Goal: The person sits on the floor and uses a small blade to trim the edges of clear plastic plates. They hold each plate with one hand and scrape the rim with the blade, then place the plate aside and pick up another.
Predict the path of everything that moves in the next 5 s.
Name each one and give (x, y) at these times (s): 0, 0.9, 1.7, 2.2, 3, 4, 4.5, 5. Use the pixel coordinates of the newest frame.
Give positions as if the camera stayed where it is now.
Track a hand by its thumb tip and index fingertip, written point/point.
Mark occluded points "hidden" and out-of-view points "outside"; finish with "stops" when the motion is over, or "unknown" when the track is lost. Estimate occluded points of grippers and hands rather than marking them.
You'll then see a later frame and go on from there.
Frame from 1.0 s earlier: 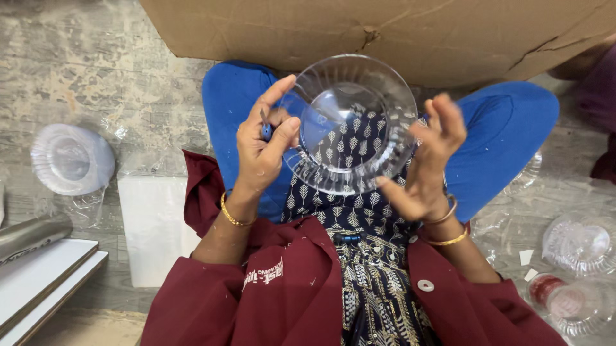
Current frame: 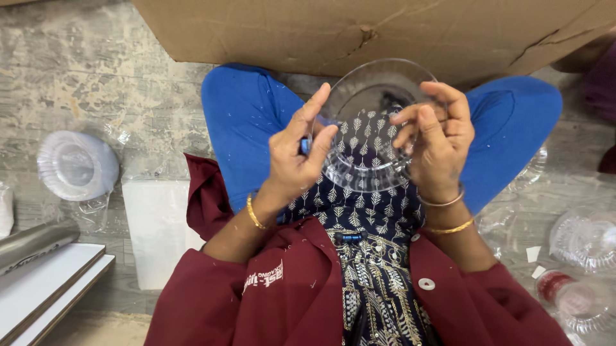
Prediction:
clear plastic plate: (379, 125) (389, 124) (391, 118) (375, 134) (435, 89) (408, 76) (444, 55) (446, 64)
small blue-handled blade: (305, 145) (313, 154) (315, 156) (311, 148) (343, 191) (325, 124) (330, 123) (334, 113)
left hand: (329, 127)/(321, 93) (337, 131)/(323, 87) (336, 133)/(327, 92) (335, 131)/(332, 91) (373, 179)/(366, 140) (371, 143)/(341, 111) (364, 133)/(343, 111) (360, 105)/(357, 119)
right hand: (421, 108)/(421, 88) (432, 105)/(426, 99) (431, 102)/(425, 100) (408, 113)/(405, 109) (477, 85)/(474, 84) (432, 108)/(454, 95) (427, 109)/(435, 111) (451, 97)/(452, 95)

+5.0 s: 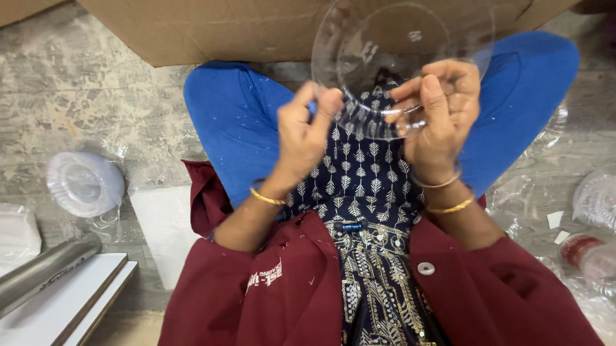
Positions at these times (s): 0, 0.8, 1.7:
clear plastic plate: (402, 56) (555, 127) (518, 155)
small blue-handled blade: (313, 107) (317, 123) (243, 137)
left hand: (338, 95)/(338, 109) (338, 115)/(337, 124) (264, 124)/(267, 131)
right hand: (433, 75)/(434, 72) (537, 146)/(527, 138) (338, 74)/(346, 74)

